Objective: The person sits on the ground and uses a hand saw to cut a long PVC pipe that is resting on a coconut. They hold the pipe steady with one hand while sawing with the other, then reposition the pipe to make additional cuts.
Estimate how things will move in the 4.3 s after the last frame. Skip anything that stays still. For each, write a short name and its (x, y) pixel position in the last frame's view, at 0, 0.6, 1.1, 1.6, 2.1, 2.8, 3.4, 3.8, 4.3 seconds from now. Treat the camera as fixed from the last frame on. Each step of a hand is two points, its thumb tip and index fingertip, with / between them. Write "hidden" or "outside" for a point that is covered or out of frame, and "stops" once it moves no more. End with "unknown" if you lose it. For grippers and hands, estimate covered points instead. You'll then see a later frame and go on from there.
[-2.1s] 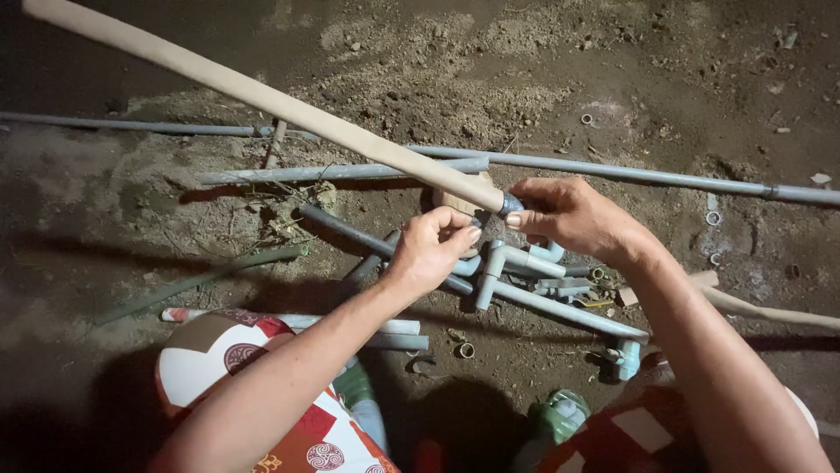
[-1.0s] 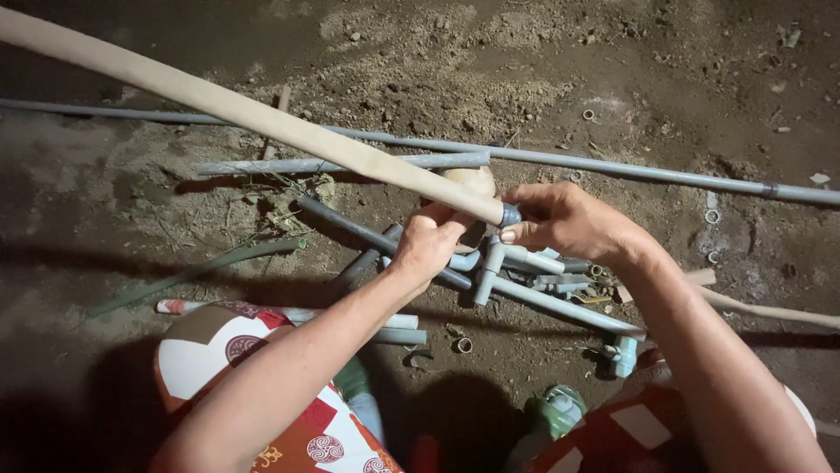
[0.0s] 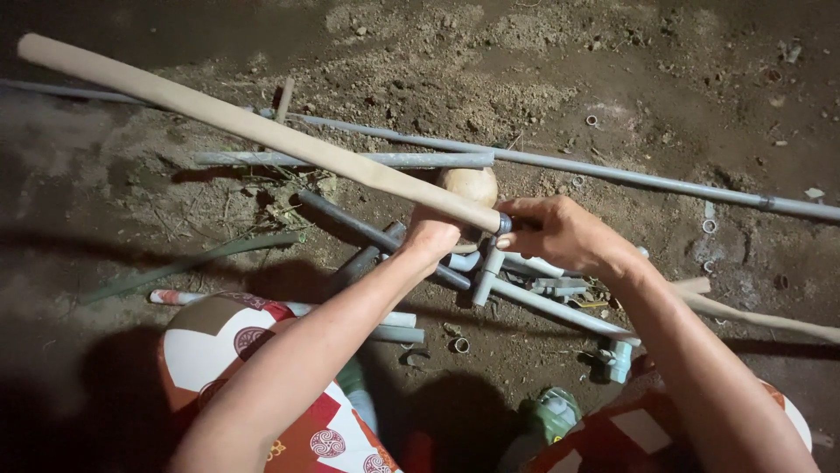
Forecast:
tan flat hose with PVC connector: (525, 229) (536, 230) (533, 239) (554, 225) (548, 212) (532, 217) (523, 226) (515, 237) (518, 235)
black rubber binding strip: (501, 225) (518, 224) (513, 238) (525, 222) (517, 211) (509, 211) (500, 218) stops
left hand: (466, 214)/(467, 214) (448, 203)/(450, 211) (420, 208)/(422, 212) (444, 223)/(447, 234) (477, 237)/(477, 248) (500, 235)/(498, 252) (502, 218)/(498, 237) (497, 233)/(490, 259) (467, 247)/(462, 245)
right hand: (507, 249)/(497, 215) (522, 251)/(506, 218) (518, 260)/(503, 230) (538, 247)/(526, 216) (532, 232)/(523, 202) (508, 232)/(504, 198) (486, 239)/(496, 205) (486, 241)/(489, 230) (496, 225)/(493, 227)

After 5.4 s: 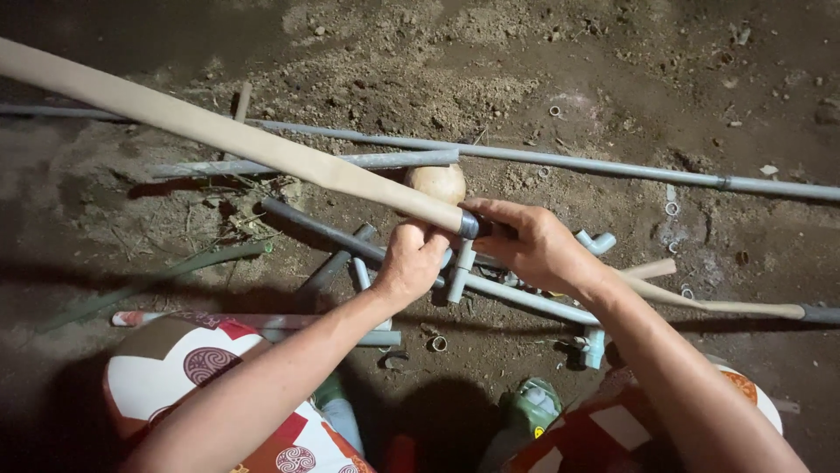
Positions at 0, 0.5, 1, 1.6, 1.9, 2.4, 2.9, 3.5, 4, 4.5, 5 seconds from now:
tan flat hose with PVC connector: (493, 231) (495, 228) (506, 224) (493, 239) (492, 240) (480, 243) (478, 261) (655, 236) (681, 287) (653, 293) (651, 292)
black rubber binding strip: (469, 225) (470, 222) (473, 213) (446, 229) (443, 232) hidden hidden hidden hidden hidden (635, 290)
left hand: (443, 237)/(450, 235) (447, 232)/(448, 232) (462, 236)/(455, 238) (470, 249)/(448, 230) (476, 251)/(452, 229) (466, 241)/(445, 234) (440, 294)/(438, 273) (493, 340)/(485, 319) (450, 350)/(455, 319) (398, 269)/(402, 237) (386, 268)/(394, 233)
right hand: (478, 252)/(464, 212) (473, 245)/(462, 201) (470, 230)/(473, 192) (459, 243)/(454, 216) (459, 247)/(460, 236) (447, 247)/(452, 242) (461, 261)/(460, 248) (626, 231)/(623, 234) (653, 286)/(660, 284) (637, 290)/(641, 295) (618, 253)/(628, 227)

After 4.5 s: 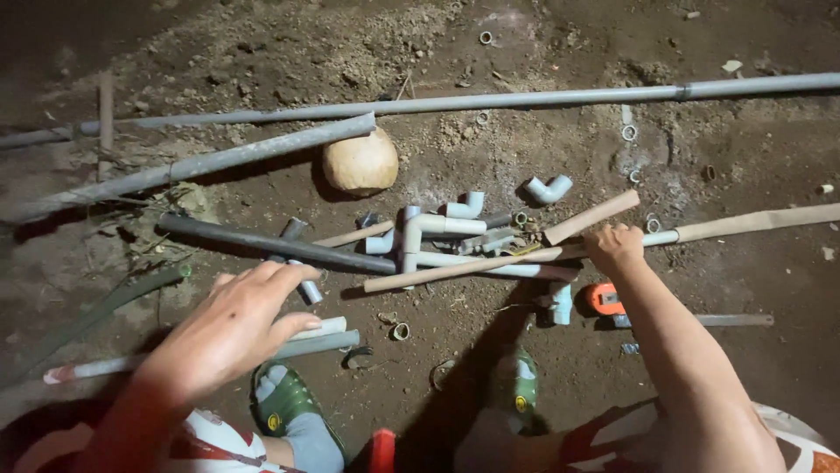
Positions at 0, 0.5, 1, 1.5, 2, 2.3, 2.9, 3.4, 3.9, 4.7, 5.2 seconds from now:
thin hand saw: (698, 319) (698, 319) (698, 319) (697, 315) (689, 296) (687, 220) (325, 215) (309, 319) (298, 317) (290, 228) (318, 234)
left hand: (312, 320)/(315, 272) (298, 320)/(304, 269) (281, 346)/(295, 293) (275, 346)/(284, 297) (274, 350)/(280, 304) (277, 345)/(282, 300) (241, 352)/(245, 297) (234, 337)/(237, 284) (153, 318)/(159, 270) (117, 300)/(106, 251) (132, 312)/(138, 254)
right hand: (596, 244)/(602, 247) (570, 222)/(577, 190) (625, 302)/(630, 292) (649, 308)/(658, 309) (672, 299)/(674, 290) (651, 238)/(660, 229) (397, 285)/(392, 276) (323, 353)/(325, 314) (330, 323)/(335, 290) (359, 270)/(347, 253) (359, 276)/(365, 276)

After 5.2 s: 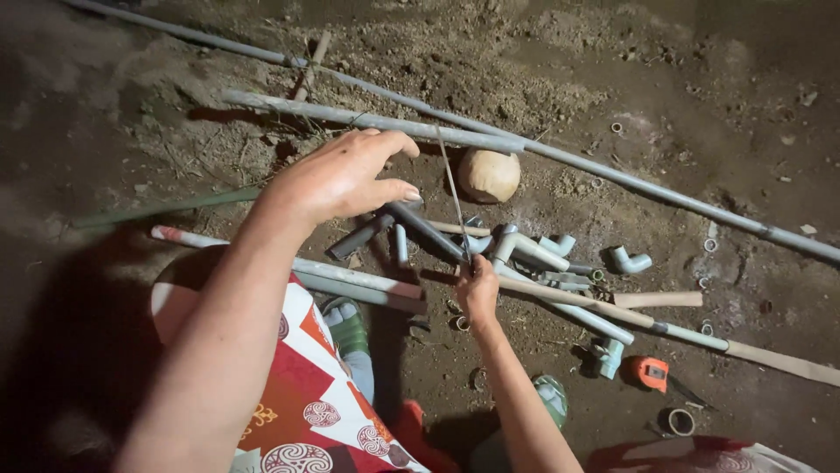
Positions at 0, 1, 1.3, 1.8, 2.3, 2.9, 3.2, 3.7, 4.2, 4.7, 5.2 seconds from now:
thin hand saw: (458, 210) (548, 208) (542, 250) (511, 266) (523, 212) (496, 187) (493, 192) (506, 170) (499, 170) (496, 170) (495, 158)
thick grey PVC pipe: (374, 121) (374, 121) (374, 121) (342, 114) (379, 109) (378, 119) (380, 115) (390, 119) (384, 120) stops
left hand: (403, 189)/(411, 153) (205, 211)/(208, 183) (378, 220)/(382, 206) (452, 137)/(444, 130) (482, 146)/(480, 140) (479, 140)/(476, 142) (485, 142)/(481, 134) (487, 137)/(482, 143) (484, 140)/(478, 142) (488, 141)/(479, 137) (484, 150)/(480, 141)
right hand: (462, 262)/(465, 265) (509, 257)/(515, 251) (537, 275)/(541, 261) (514, 289)/(509, 280) (519, 254)/(526, 242) (499, 214)/(497, 205) (500, 214)/(497, 204) (506, 211)/(506, 204) (500, 211)/(496, 201) (496, 207)/(493, 198) (498, 184)/(493, 178)

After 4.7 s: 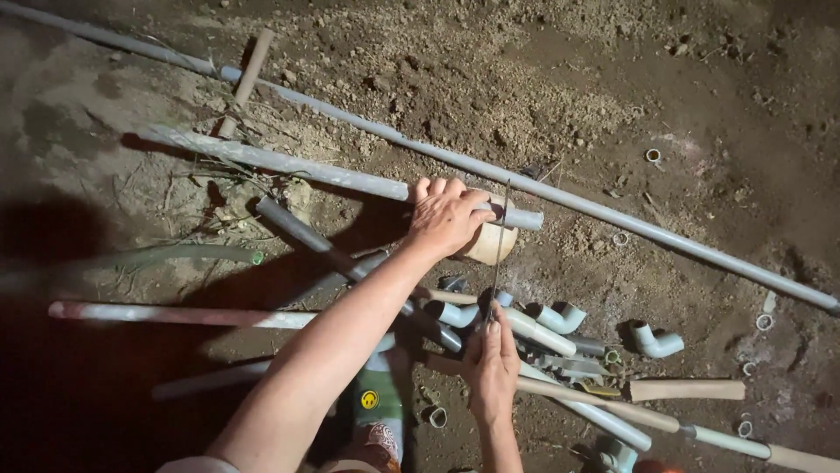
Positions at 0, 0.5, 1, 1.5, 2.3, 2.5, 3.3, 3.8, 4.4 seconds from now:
thin hand saw: (499, 263) (499, 241) (498, 248) (502, 217) (500, 227) (504, 204) (509, 189) (496, 265) (499, 233)
right hand: (493, 326)/(492, 299) (500, 284)/(495, 266) (493, 307)/(490, 287) (500, 257)/(498, 240) (496, 267)/(493, 249) (502, 249)/(501, 231) (500, 239)/(502, 221) (487, 331)/(484, 307) (492, 281)/(489, 263)

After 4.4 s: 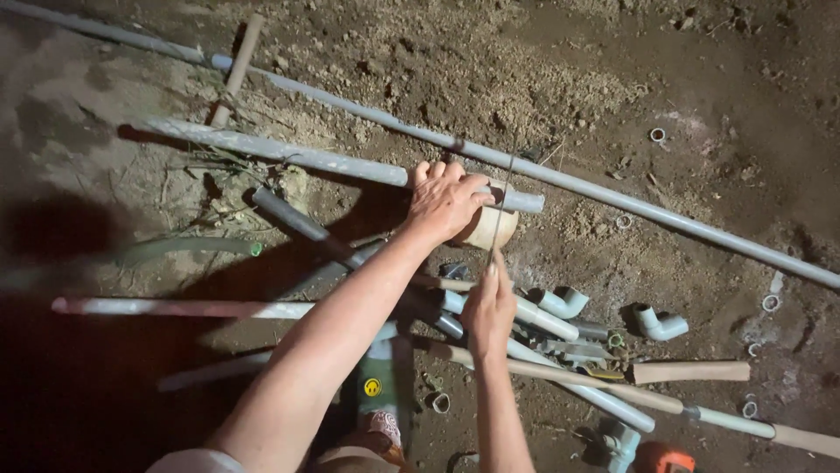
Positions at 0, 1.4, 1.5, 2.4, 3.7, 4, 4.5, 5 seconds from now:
thin hand saw: (501, 217) (505, 205) (512, 171) (508, 171) (496, 247) (502, 219) (499, 227) (509, 177)
right hand: (494, 267)/(492, 248) (500, 249)/(498, 229) (509, 223)/(507, 205) (503, 221)/(502, 202) (482, 312)/(482, 290) (497, 276)/(498, 257) (494, 279)/(492, 259) (501, 224)/(503, 209)

